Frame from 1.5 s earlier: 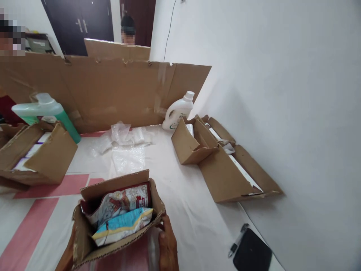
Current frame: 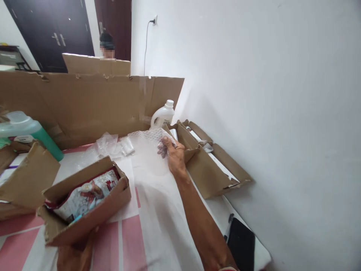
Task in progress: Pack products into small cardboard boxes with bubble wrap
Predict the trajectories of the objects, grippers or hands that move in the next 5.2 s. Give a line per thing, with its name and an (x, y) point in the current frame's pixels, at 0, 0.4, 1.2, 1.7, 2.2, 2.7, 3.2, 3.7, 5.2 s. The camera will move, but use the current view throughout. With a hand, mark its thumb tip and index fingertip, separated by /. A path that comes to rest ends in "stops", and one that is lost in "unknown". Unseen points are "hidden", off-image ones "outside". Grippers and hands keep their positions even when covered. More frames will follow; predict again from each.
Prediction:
large bubble wrap sheet: (149, 152) (165, 227) (125, 265) (119, 264) (127, 268) (126, 263) (123, 242) (125, 239) (132, 243)
right hand: (164, 136)/(160, 141) (180, 195)/(177, 195) (162, 244)/(164, 227) outside (166, 266)/(154, 262) (159, 266)/(149, 270) (151, 232)/(151, 234) (152, 225)/(151, 232) outside

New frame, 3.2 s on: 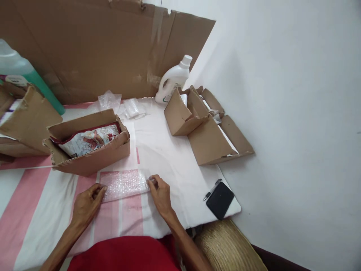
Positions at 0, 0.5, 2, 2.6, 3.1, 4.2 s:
large bubble wrap sheet: (124, 184) (126, 183) (131, 185) (131, 187) (131, 185) (132, 182)
left hand: (106, 188)/(106, 190) (106, 183)/(105, 184) (133, 209)/(136, 211) (127, 197)/(128, 190) (128, 201)/(131, 193) (128, 194)/(134, 189)
right hand: (149, 180)/(148, 182) (150, 175)/(148, 180) (141, 211)/(134, 204) (144, 193)/(142, 193) (138, 200)/(139, 190) (137, 192)/(137, 185)

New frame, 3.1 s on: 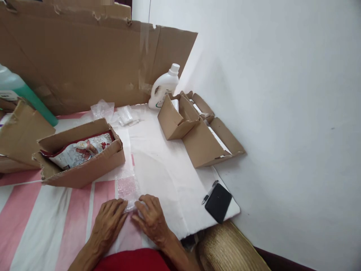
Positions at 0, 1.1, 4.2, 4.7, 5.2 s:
cardboard box with printed pouches: (81, 155) (81, 155) hidden hidden (194, 150)
large bubble wrap sheet: (128, 194) (129, 191) (115, 185) stops
left hand: (124, 212)/(127, 203) (124, 205)/(130, 199) unknown
right hand: (134, 210)/(135, 200) (133, 201)/(132, 194) unknown

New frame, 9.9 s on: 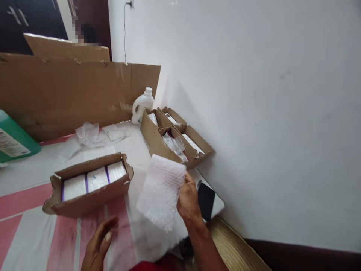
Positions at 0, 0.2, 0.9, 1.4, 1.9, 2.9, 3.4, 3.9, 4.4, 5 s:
small bubble wrap sheet: (161, 191) (144, 231) (114, 242) (115, 242) (121, 232) (117, 232) (115, 225) (99, 203) (76, 172) (94, 172)
left hand: (110, 230)/(114, 219) (128, 238)/(132, 224) (104, 250)/(102, 233) (104, 259)/(98, 241) outside/(95, 236) (110, 258)/(114, 243) (108, 227)/(108, 215) unknown
right hand: (174, 171)/(170, 171) (156, 205)/(152, 205) (116, 252)/(116, 244) outside/(114, 237) (131, 254)/(120, 256) (127, 237)/(128, 238) (124, 223)/(123, 211) (121, 232)/(124, 236) (95, 158)/(97, 167) (102, 159)/(117, 159)

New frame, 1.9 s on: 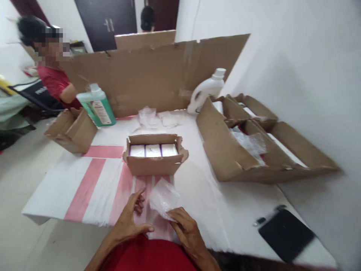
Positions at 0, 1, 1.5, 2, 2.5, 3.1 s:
small bubble wrap sheet: (164, 199) (159, 198) (159, 191) (153, 168) (144, 136) (155, 141)
left hand: (152, 227)/(145, 191) (152, 212)/(157, 204) (154, 191)/(155, 182) unknown
right hand: (170, 219)/(162, 215) (168, 206)/(168, 208) (168, 194)/(168, 185) (167, 197)/(167, 202) (159, 129)/(159, 137) (164, 131)/(176, 135)

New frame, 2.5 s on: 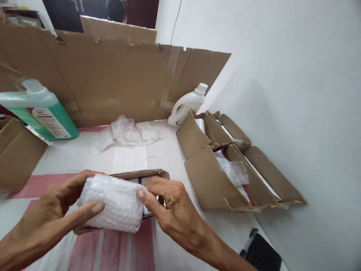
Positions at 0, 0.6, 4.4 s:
cardboard box with white and purple packs: (127, 199) (127, 199) (178, 162)
small bubble wrap sheet: (112, 203) (132, 205) (180, 156)
right hand: (139, 189)/(138, 200) (148, 191)/(165, 192) (191, 191)/(192, 179)

